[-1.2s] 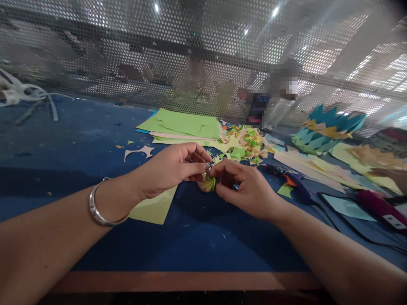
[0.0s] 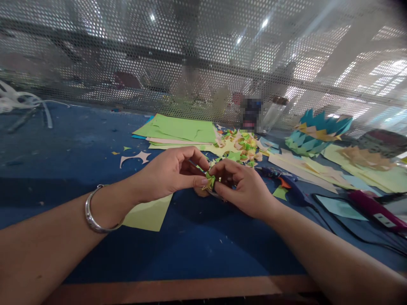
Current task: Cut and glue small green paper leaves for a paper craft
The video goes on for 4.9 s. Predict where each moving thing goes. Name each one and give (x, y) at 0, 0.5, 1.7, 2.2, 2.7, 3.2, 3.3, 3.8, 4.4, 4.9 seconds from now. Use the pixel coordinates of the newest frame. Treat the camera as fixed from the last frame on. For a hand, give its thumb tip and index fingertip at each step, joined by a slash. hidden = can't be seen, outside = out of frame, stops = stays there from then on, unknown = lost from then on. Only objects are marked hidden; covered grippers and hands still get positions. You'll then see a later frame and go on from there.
left hand: (212, 183)/(207, 169) (211, 181)/(207, 171) (211, 183)/(208, 170) (207, 178)/(207, 170) (208, 181)/(208, 170) (203, 180)/(208, 182) (201, 180)/(206, 184) (201, 178)/(208, 185) (209, 182)/(208, 179) (211, 185)/(208, 180)

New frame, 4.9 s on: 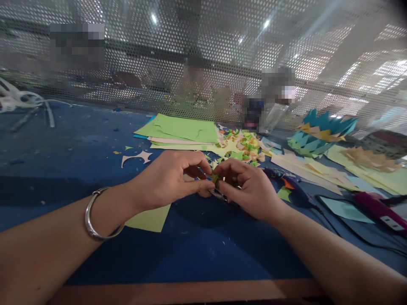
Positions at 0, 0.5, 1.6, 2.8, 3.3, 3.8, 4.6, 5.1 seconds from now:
left hand: (214, 185)/(211, 181) (214, 185)/(210, 181) (205, 181)/(208, 183) (204, 182)/(207, 184) (203, 183)/(206, 185) (205, 184)/(206, 187) (204, 182)/(206, 184) (204, 186)/(204, 188)
right hand: (217, 184)/(215, 178) (218, 185)/(215, 180) (219, 183)/(215, 179) (218, 182)/(215, 184) (218, 183)/(213, 187) stops

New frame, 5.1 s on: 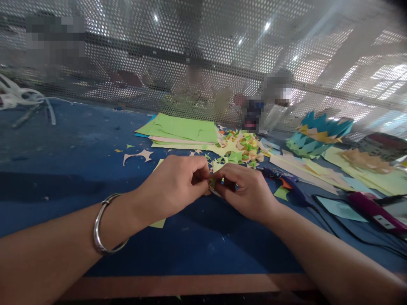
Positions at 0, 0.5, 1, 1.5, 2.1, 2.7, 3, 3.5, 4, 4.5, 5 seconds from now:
green paper leaf cluster: (212, 182) (210, 182) (201, 156) (203, 158) (208, 162) (211, 170) (213, 177) (216, 182) (216, 184) stops
blue hot glue gun: (289, 184) (289, 184) (289, 184) (292, 181) (348, 183) hidden (288, 203) (276, 207) (272, 209) (274, 210) (276, 209)
left hand: (205, 183)/(205, 185) (203, 182)/(203, 185) (202, 156)/(196, 155) (200, 160)/(197, 157) (207, 165)/(201, 160) (211, 175)/(205, 170) (211, 179)/(207, 174) (213, 185)/(210, 180) (211, 185)/(208, 182) stops
right hand: (219, 183)/(214, 186) (219, 182)/(212, 186) (286, 184)/(287, 184) (292, 184)/(295, 186) (334, 178)/(319, 182) (286, 197)/(281, 204) unknown

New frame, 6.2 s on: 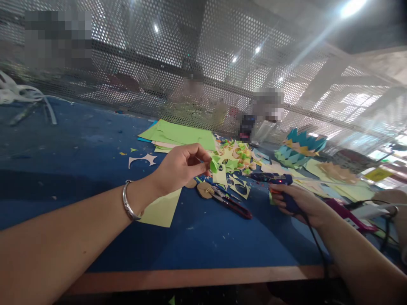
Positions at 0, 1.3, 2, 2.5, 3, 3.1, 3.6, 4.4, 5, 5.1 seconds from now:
green paper leaf cluster: (215, 164) (211, 165) (213, 171) (217, 174) stops
left hand: (214, 167)/(209, 163) (208, 166)/(206, 164) (210, 173)/(209, 171) (212, 178)/(211, 176) (213, 178)/(211, 177) (213, 179)/(212, 177) (215, 179)/(211, 177) stops
right hand: (269, 185)/(278, 195) (213, 187)/(211, 191) (225, 175)/(224, 173) (225, 174)/(224, 173) (225, 174)/(223, 173) (225, 175)/(224, 173) (224, 175)/(223, 174) (225, 172)/(224, 171) (223, 176)/(222, 173) (223, 176)/(222, 173)

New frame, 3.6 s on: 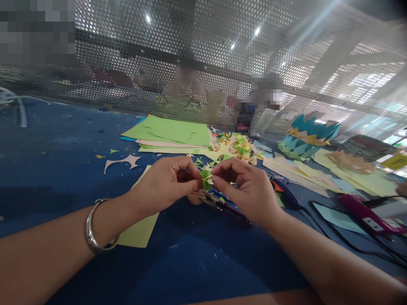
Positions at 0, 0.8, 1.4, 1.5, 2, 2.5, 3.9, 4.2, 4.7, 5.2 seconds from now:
green paper leaf cluster: (206, 179) (204, 177) (205, 178) (204, 178) (206, 180) (207, 176) (203, 169) stops
small pale yellow paper flower: (210, 180) (210, 177) (209, 177) (210, 177) (210, 181) (211, 178) hidden (212, 173) stops
left hand: (202, 184)/(198, 182) (206, 180)/(196, 178) (204, 183)/(198, 179) (204, 183)/(198, 179) (204, 184)/(199, 182) (203, 181)/(198, 179) (206, 178)/(196, 172) stops

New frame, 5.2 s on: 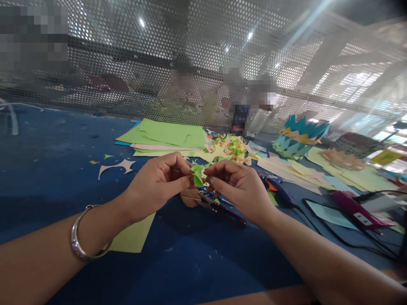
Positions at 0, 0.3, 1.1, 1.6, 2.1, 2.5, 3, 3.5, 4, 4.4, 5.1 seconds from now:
left hand: (201, 181)/(189, 178) (198, 181)/(190, 179) (193, 185)/(190, 183) (192, 182)/(190, 183) (191, 181)/(189, 182) (191, 181)/(189, 183) (191, 181)/(189, 183) (199, 179)/(190, 180) (197, 184)/(194, 180) (198, 181)/(192, 178) (200, 181)/(191, 182)

